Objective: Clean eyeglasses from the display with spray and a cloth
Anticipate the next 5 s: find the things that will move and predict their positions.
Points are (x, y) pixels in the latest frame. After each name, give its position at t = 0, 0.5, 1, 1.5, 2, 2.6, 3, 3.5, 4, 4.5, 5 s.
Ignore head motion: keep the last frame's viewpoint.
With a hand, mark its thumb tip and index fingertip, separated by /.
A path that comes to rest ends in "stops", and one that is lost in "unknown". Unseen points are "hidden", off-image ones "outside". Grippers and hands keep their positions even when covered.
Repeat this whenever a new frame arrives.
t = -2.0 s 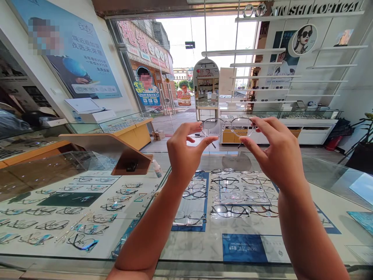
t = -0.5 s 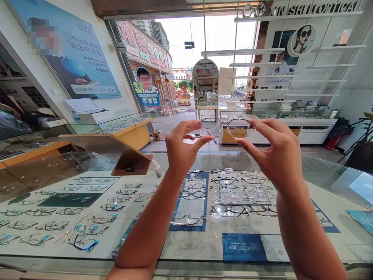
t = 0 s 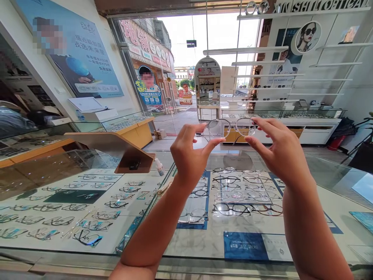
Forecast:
round dark-framed eyeglasses: (231, 127) (230, 127) (226, 125) (227, 125) (225, 123) (228, 126) (224, 141) (222, 165) (220, 165) (215, 166) (216, 173)
left hand: (223, 137)/(208, 127) (223, 137)/(207, 127) (216, 135)/(203, 122) (218, 136)/(203, 124) (212, 135)/(195, 121) (215, 138)/(199, 121) (211, 152)/(198, 136) (213, 173)/(205, 161) (213, 172)/(204, 160) (211, 170)/(200, 160) (219, 180)/(211, 165)
right hand: (248, 136)/(248, 119) (246, 137)/(246, 121) (241, 137)/(245, 121) (244, 136)/(245, 120) (257, 126)/(250, 119) (260, 126)/(254, 124) (253, 140)/(246, 139) (241, 163)/(236, 160) (238, 163)/(234, 163) (233, 167)/(229, 165) (226, 174)/(226, 176)

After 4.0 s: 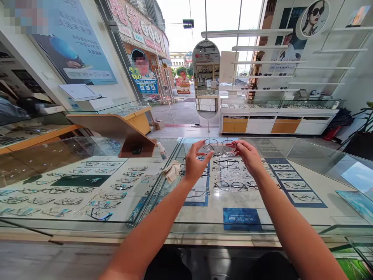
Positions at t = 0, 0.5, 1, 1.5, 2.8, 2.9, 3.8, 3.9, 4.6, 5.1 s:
round dark-framed eyeglasses: (220, 146) (215, 147) (216, 153) (218, 154) (222, 160) (221, 160) (220, 160) (219, 160) (220, 160) (214, 152)
left hand: (213, 153)/(204, 142) (211, 151)/(200, 142) (219, 160)/(211, 146) (218, 159)/(211, 143) (194, 179)/(193, 179) (194, 180)/(192, 180) (194, 179)/(194, 179) (194, 177)/(194, 176) (200, 170)/(198, 170) (214, 153)/(211, 155)
right hand: (236, 144)/(233, 144) (232, 147)/(228, 147) (226, 154)/(225, 156) (224, 156)/(224, 160) (227, 153)/(231, 162) (227, 154)/(231, 163) (226, 154)/(228, 163) (226, 154)/(228, 163) (229, 152)/(230, 161) (233, 147)/(234, 156)

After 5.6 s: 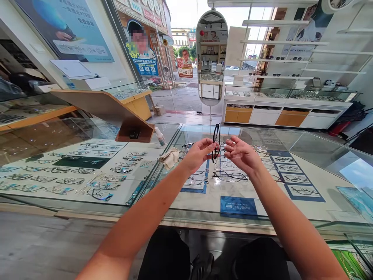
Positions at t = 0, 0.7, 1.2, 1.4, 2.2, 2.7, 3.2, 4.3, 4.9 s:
left hand: (217, 144)/(214, 146) (217, 144)/(216, 147) (217, 144)/(215, 146) (217, 144)/(215, 146) (217, 145)/(214, 146) (211, 142)/(214, 141) (211, 141)/(207, 144) (212, 140)/(208, 141) (215, 142)/(209, 144)
right hand: (233, 155)/(235, 140) (226, 148)/(234, 145) unknown

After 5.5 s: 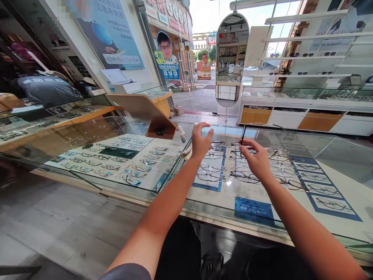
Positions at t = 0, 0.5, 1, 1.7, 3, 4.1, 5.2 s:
round dark-framed eyeglasses: (243, 140) (249, 141) (250, 139) (237, 146) (248, 139) stops
small spray bottle: (181, 134) (181, 134) (211, 133) (226, 143) (187, 130) hidden (179, 133)
beige cleaning cloth: (186, 154) (186, 154) (186, 154) (186, 154) (186, 154) (186, 154) (193, 150)
left hand: (211, 131)/(209, 128) (187, 136)/(181, 132) (213, 127)/(214, 131) (229, 135)/(227, 146) (192, 128)/(190, 126) (184, 129)/(170, 120) (193, 136)/(189, 135)
right hand: (240, 147)/(239, 142) (247, 142)/(244, 142) (248, 140)/(245, 141) (238, 146)/(234, 150) (250, 139)/(244, 141) stops

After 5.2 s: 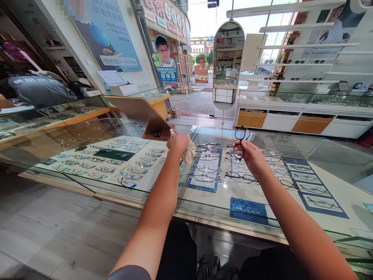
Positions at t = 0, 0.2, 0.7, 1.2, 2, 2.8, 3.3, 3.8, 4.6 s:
round dark-framed eyeglasses: (240, 142) (240, 142) (239, 142) (232, 148) (234, 147) (231, 149) stops
beige cleaning cloth: (189, 152) (189, 145) (218, 139) (222, 141) (225, 141) (224, 144) (225, 149) (228, 149) (228, 145)
left hand: (190, 138)/(185, 137) (189, 133)/(187, 134) (210, 129)/(208, 131) (215, 136)/(219, 132) (218, 137)/(224, 133) (220, 138)/(220, 133) (227, 142)/(223, 137) (229, 142)/(229, 145) (231, 141)/(231, 144)
right hand: (240, 142)/(236, 144) (241, 141)/(237, 143) (240, 142)/(235, 144) (233, 147)/(228, 151) (236, 146)/(230, 150) (232, 148)/(227, 152) stops

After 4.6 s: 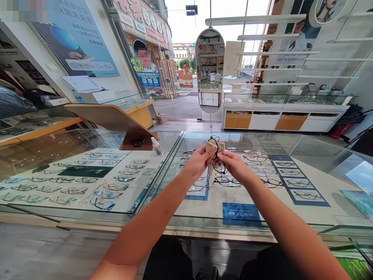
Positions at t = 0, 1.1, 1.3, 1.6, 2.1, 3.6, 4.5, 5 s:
round dark-framed eyeglasses: (217, 156) (216, 159) (218, 159) (219, 158) (217, 160) (233, 114) (227, 113) (227, 115)
beige cleaning cloth: (213, 152) (210, 158) (211, 158) (209, 156) (209, 161) (218, 120) (214, 116) (213, 122)
left hand: (217, 147)/(218, 149) (213, 143)/(212, 152) (211, 143)/(212, 152) (214, 154)/(216, 150) (213, 144)/(212, 153) (236, 105)/(226, 102) (230, 104)/(220, 106) (218, 96)/(218, 110)
right hand: (217, 155)/(213, 160) (215, 159)/(210, 165) (217, 158)/(213, 163) (220, 157)/(217, 162) (217, 160)/(213, 165) (230, 109)/(228, 123) (225, 109)/(223, 123) (226, 110)/(222, 123)

